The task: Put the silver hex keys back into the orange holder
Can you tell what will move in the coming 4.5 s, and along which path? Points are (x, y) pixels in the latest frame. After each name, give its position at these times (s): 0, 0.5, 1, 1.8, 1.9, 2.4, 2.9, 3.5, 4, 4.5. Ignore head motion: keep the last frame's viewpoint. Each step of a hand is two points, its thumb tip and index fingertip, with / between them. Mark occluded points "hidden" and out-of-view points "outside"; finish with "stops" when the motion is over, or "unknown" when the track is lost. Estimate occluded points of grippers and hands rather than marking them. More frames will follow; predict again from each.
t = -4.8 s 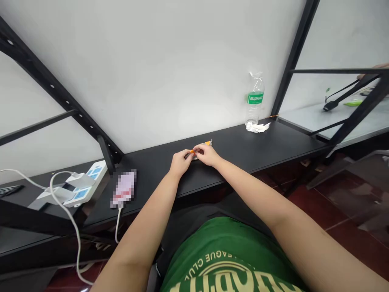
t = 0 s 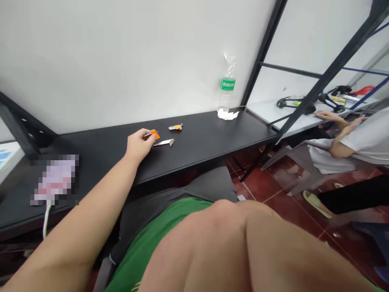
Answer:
left hand: (155, 138)/(155, 136) (155, 138)/(155, 137) (155, 139)/(155, 138) (157, 140)/(158, 141) (157, 141)/(158, 141) (157, 141)/(158, 141) (152, 140)/(153, 140) (155, 141)/(156, 141) stops

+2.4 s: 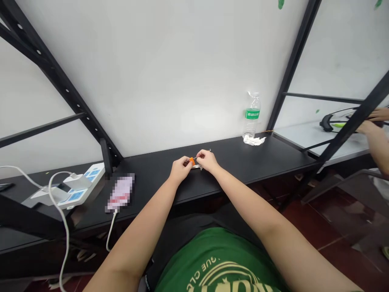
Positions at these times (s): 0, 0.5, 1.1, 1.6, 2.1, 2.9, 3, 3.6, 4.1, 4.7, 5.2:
left hand: (192, 163)/(193, 163) (188, 162)/(189, 162) (191, 163)/(191, 163) (193, 164)/(194, 165) (192, 164)/(192, 165) (190, 162)/(189, 163) (189, 162)/(189, 162) (184, 161)/(185, 159) (184, 160)/(186, 157) (184, 159)/(187, 157) (191, 161)/(191, 158)
right hand: (199, 160)/(197, 159) (203, 164)/(202, 165) (199, 160)/(197, 160) (197, 160)/(194, 159) (202, 159)/(198, 158) (201, 165)/(200, 166) (201, 164)/(200, 164) (201, 170)/(200, 169) (203, 171)/(202, 170) (205, 171)/(200, 169) (203, 166)/(198, 166)

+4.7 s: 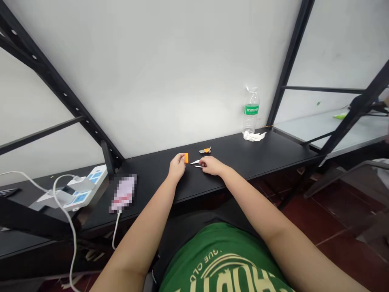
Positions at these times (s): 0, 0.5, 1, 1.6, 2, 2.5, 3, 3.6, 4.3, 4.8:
large silver hex key: (198, 166) (197, 164) (197, 161) (197, 163) (196, 162) (193, 161) (193, 162) (197, 164) stops
silver hex key: hidden hidden hidden hidden hidden (197, 166) (200, 169) (200, 157) (200, 158) hidden
left hand: (185, 158)/(187, 156) (191, 159)/(191, 157) (190, 157)/(189, 156) (198, 163)/(194, 160) (196, 163)/(194, 160) (189, 161)/(190, 160) (189, 161)/(190, 160) (193, 163)/(193, 163) stops
right hand: (205, 169)/(200, 167) (204, 164)/(198, 164) (204, 161)/(199, 161) (198, 164)/(196, 163) (199, 162)/(197, 163) (204, 165)/(203, 165) (206, 167)/(204, 166) (205, 155)/(203, 154) (204, 156)/(202, 156) (203, 162)/(201, 163)

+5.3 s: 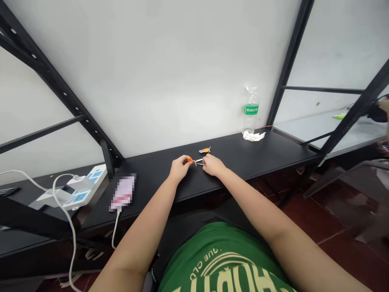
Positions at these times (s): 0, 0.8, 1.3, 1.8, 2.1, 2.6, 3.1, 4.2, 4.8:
right hand: (204, 165)/(204, 165) (202, 160)/(201, 161) (197, 158)/(195, 159) (196, 161)/(196, 164) (203, 161)/(201, 162) (205, 163)/(203, 163) (201, 161)/(200, 161) (202, 160)/(199, 161) (198, 163)/(193, 162)

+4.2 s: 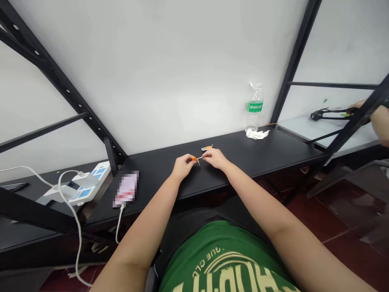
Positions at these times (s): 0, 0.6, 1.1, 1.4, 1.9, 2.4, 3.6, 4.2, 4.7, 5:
silver hex key: hidden hidden hidden hidden hidden (206, 163) (200, 158) (197, 158) hidden hidden
right hand: (204, 158)/(201, 158) (200, 161)/(195, 159) (200, 161)/(196, 162) (207, 157)/(202, 157) (207, 159)/(204, 160) (209, 166)/(210, 165) (202, 159)/(200, 161) (195, 157)/(196, 158) (196, 157)/(197, 161) (195, 161)/(192, 160)

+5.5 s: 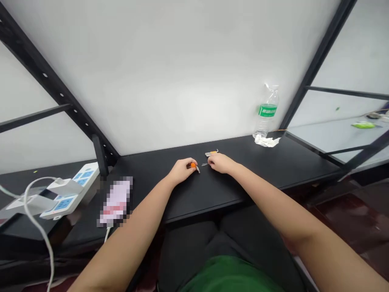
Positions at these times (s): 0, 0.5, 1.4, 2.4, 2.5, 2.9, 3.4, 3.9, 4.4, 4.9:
right hand: (212, 165)/(211, 167) (212, 166)/(212, 168) (203, 168)/(203, 168) (200, 166)/(203, 167) (201, 167)/(203, 168) (198, 163)/(202, 163) (190, 161)/(193, 166) (193, 165)/(190, 164) (210, 160)/(208, 164) (208, 167)/(209, 167)

